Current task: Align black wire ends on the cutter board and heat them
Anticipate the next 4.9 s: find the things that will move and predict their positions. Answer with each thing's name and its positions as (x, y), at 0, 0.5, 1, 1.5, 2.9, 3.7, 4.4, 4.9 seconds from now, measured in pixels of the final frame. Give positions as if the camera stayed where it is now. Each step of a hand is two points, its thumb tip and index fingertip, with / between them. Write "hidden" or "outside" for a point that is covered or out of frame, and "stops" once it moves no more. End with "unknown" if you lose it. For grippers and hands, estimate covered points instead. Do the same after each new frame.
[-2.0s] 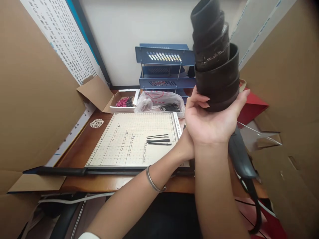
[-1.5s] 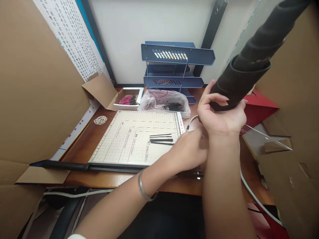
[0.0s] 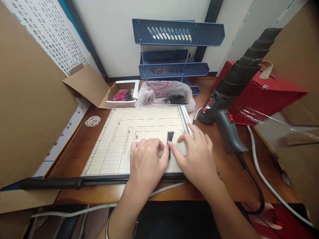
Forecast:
bunch of short black wires: (170, 141) (171, 143) (170, 143) (171, 142) (160, 137) (124, 93) hidden hidden
left hand: (164, 144)/(161, 154) (165, 146)/(162, 152) (161, 144)/(161, 152) (166, 145)/(162, 150) (148, 135)/(150, 142) (122, 97)/(120, 96) (156, 98)/(157, 98) unknown
right hand: (171, 143)/(180, 144) (173, 144)/(178, 145) (175, 146)/(179, 146) (175, 145)/(176, 143) (185, 142)/(178, 145) (183, 141)/(178, 144) stops

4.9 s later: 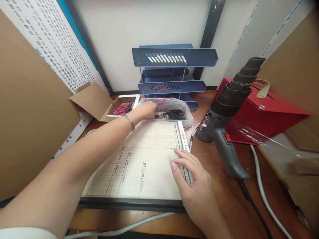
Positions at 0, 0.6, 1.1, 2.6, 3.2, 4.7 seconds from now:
bunch of short black wires: hidden hidden (174, 114) (158, 147) (162, 157) (163, 162)
right hand: (174, 165)/(170, 167) (174, 165)/(170, 167) (173, 165)/(169, 167) (177, 164)/(177, 156) (178, 168)/(175, 157) (174, 160)/(171, 148)

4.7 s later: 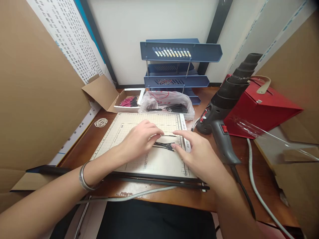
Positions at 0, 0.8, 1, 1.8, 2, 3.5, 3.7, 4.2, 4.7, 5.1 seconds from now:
left hand: (159, 135)/(163, 136) (165, 135)/(167, 136) (164, 135)/(166, 136) (164, 137)/(166, 136) (163, 136)/(167, 136) (162, 134)/(160, 139) (162, 133)/(161, 138) (161, 131)/(160, 134) (155, 135)/(157, 138) (159, 142)/(158, 144)
right hand: (174, 143)/(171, 134) (174, 134)/(168, 135) (173, 135)/(168, 135) (173, 136)/(170, 138) (172, 137)/(170, 139) (171, 134)/(172, 138) (172, 134)/(172, 138) (172, 134)/(172, 138) (170, 140)/(170, 141) (171, 143)/(172, 146)

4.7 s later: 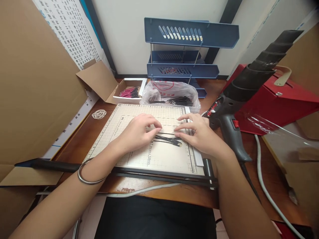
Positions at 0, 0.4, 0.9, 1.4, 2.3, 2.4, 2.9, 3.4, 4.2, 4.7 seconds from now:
short black wire: hidden (169, 138) (172, 131) (171, 129) (168, 131) stops
short black wire: hidden hidden hidden hidden hidden hidden hidden (169, 139) (170, 128) (170, 127)
left hand: (160, 129)/(161, 132) (163, 136)/(162, 139) (164, 133)/(165, 135) (164, 131)/(163, 133) (163, 134)/(162, 135) (163, 138)/(163, 138) (161, 137)/(162, 140) (161, 136)/(161, 139) (164, 131)/(164, 133) (163, 130)/(164, 131)
right hand: (176, 134)/(175, 136) (176, 138)/(177, 141) (181, 130)/(180, 133) (178, 130)/(177, 134) (175, 132)/(174, 133) (175, 133)/(173, 132) (177, 132)/(175, 136) (177, 138)/(175, 140) (178, 128)/(176, 130) (177, 128)/(175, 129)

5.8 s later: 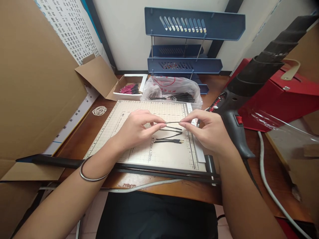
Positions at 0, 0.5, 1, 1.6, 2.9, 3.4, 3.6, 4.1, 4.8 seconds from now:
short black wire: (172, 122) (172, 127) (171, 127) (172, 126) (171, 128) stops
left hand: (164, 125)/(165, 126) (164, 127)/(162, 130) (163, 129)/(160, 132) (163, 127)/(159, 129) (161, 128)/(163, 130) (153, 125)/(155, 126) (152, 125)/(155, 126) (155, 124)/(157, 126) (162, 127)/(168, 130)
right hand: (180, 123)/(181, 125) (182, 128)/(183, 131) (181, 129)/(182, 132) (181, 126)/(181, 128) (180, 129)/(178, 130) (188, 129)/(183, 129) (187, 130)/(182, 130) (185, 128)/(180, 129) (179, 128)/(177, 131)

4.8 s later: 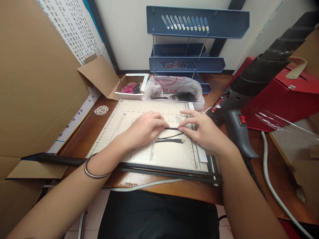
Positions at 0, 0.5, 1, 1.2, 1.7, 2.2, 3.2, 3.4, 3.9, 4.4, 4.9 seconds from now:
short black wire: (172, 136) (172, 136) (172, 136) (171, 136) (174, 121) (173, 121) (175, 122) (175, 122) (175, 123) (171, 132) (171, 132)
left hand: (164, 126)/(170, 129) (165, 127)/(170, 129) (165, 128)/(170, 128) (165, 127)/(169, 127) (169, 125)/(169, 124) (166, 122)/(168, 123) (168, 125)/(171, 126) (167, 125)/(169, 127) (168, 124)/(167, 119) (165, 136)/(164, 138) (165, 130)/(162, 132)
right hand: (181, 127)/(179, 131) (181, 127)/(179, 130) (181, 127)/(179, 130) (180, 133)/(178, 135) (183, 121)/(183, 123) (182, 123)/(179, 123) (184, 121)/(185, 126) (184, 122)/(185, 127) (184, 124)/(184, 126) (177, 131)/(180, 132) (176, 135)/(177, 136)

